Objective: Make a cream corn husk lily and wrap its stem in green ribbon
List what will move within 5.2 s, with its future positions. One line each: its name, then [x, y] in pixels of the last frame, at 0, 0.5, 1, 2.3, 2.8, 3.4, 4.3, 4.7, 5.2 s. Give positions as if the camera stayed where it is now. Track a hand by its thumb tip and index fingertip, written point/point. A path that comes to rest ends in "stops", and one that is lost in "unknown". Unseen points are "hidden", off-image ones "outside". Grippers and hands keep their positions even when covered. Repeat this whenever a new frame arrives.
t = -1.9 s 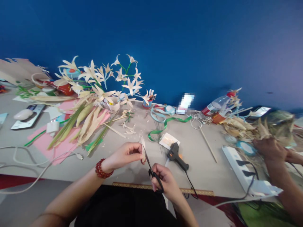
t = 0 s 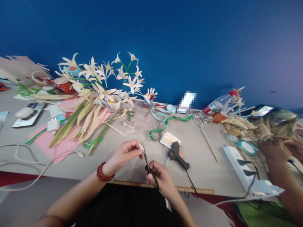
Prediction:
black-handled scissors: [148, 166] [148, 167] [149, 165] [153, 163] [157, 151] [158, 144] [145, 161] [145, 162] [147, 163]
small cream corn husk petal: [142, 149] [141, 149] [140, 149] [141, 146] [142, 152] [145, 149] [140, 140] stops
left hand: [145, 151]/[141, 154] [144, 151]/[141, 154] [143, 151]/[140, 154] [142, 148]/[142, 151] [141, 151]/[143, 153] [144, 152]/[142, 154] [140, 142]/[139, 145] stops
right hand: [148, 174]/[150, 175] [148, 174]/[152, 176] [148, 171]/[153, 175] [149, 167]/[152, 169] [147, 159]/[153, 154] [149, 151]/[155, 149] [143, 166]/[145, 166] [144, 167]/[146, 167] [146, 169]/[148, 170]

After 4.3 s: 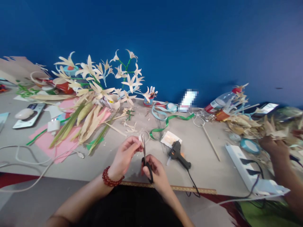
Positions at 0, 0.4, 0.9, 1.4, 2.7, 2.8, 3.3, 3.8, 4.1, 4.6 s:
black-handled scissors: [145, 162] [146, 162] [148, 163] [148, 164] [153, 167] [153, 167] [146, 172] stops
small cream corn husk petal: [141, 140] [141, 140] [141, 142] [143, 146] [139, 149] [140, 149] [138, 159] [135, 159] [138, 153] [139, 151]
left hand: [140, 143]/[139, 146] [141, 142]/[140, 146] [142, 144]/[140, 148] [144, 149]/[143, 153] [140, 149]/[138, 152] [140, 150]/[138, 153] [138, 156]/[136, 163] [137, 160]/[137, 164] [138, 153]/[137, 156] [138, 152]/[139, 156]
right hand: [144, 167]/[146, 166] [144, 168]/[147, 168] [147, 170]/[149, 170] [147, 172]/[149, 171] [153, 174]/[156, 170] [156, 174]/[157, 169] [146, 161]/[146, 155] [139, 159]/[140, 158] [140, 154]/[142, 156] [141, 153]/[141, 155]

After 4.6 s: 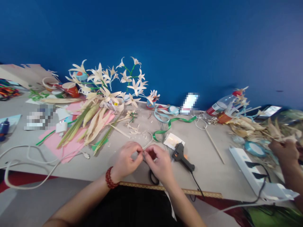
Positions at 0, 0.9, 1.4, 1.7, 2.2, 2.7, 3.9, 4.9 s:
small cream corn husk petal: [143, 151] [146, 147] [147, 143] [144, 143] [144, 144] [143, 144] [142, 144] [146, 143]
left hand: [143, 153]/[144, 156] [138, 146]/[140, 146] [140, 143]/[142, 142] [140, 142]/[142, 146] [136, 142]/[137, 146] [134, 141]/[135, 144] [134, 141]/[136, 144] [141, 142]/[144, 142]
right hand: [146, 153]/[145, 155] [155, 150]/[154, 153] [153, 145]/[152, 147] [145, 145]/[146, 143] [152, 139]/[151, 141] [150, 139]/[149, 141] [147, 142]/[146, 140] [150, 140]/[150, 144]

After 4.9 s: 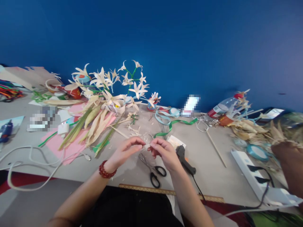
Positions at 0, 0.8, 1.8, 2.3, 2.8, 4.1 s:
small cream corn husk petal: [147, 146] [144, 151] [145, 150] [145, 149] [147, 148] [137, 131]
left hand: [142, 145]/[145, 145] [141, 155]/[144, 147] [142, 151]/[146, 150] [142, 150]/[145, 148] [143, 148]/[145, 146] [135, 128]/[135, 130]
right hand: [151, 143]/[151, 147] [149, 151]/[146, 150] [148, 152]/[147, 155] [148, 151]/[147, 154] [150, 149]/[150, 151] [157, 151]/[156, 153]

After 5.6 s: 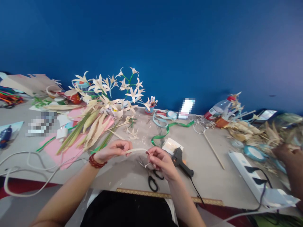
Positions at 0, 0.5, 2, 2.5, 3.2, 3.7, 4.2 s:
black-handled scissors: [151, 175] [151, 175] [151, 173] [153, 167] [157, 167] [154, 167] [153, 167]
cream corn husk strip: [137, 150] [140, 148] [137, 136] [143, 139] [146, 140] stops
left hand: [127, 151]/[122, 154] [135, 153]/[138, 152] [137, 139]/[135, 141] [145, 144]/[143, 146] [149, 145]/[147, 148] [148, 150]/[147, 154] [149, 151]/[146, 154]
right hand: [149, 156]/[148, 154] [145, 157]/[146, 157] [151, 186]/[152, 180] [154, 175]/[152, 174] [156, 171]/[156, 174] [155, 176]/[155, 176] [151, 175]/[155, 177]

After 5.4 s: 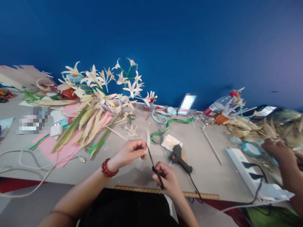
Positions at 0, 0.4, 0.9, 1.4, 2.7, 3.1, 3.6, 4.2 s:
black-handled scissors: [154, 168] [158, 165] [158, 150] [160, 150] [149, 165] stops
cream corn husk strip: [148, 140] [147, 151] [148, 157] [145, 152] [141, 146] [141, 147] [141, 148] [142, 149]
left hand: [148, 151]/[144, 154] [148, 152]/[145, 154] [144, 159]/[148, 159] [145, 154]/[145, 155] [143, 149]/[142, 153] [144, 149]/[142, 153] [144, 150]/[142, 154] [144, 152]/[142, 156]
right hand: [152, 174]/[158, 176] [156, 168]/[160, 174] [150, 159]/[156, 155] [150, 156]/[153, 152] [147, 174]/[151, 172] [147, 175]/[152, 173] stops

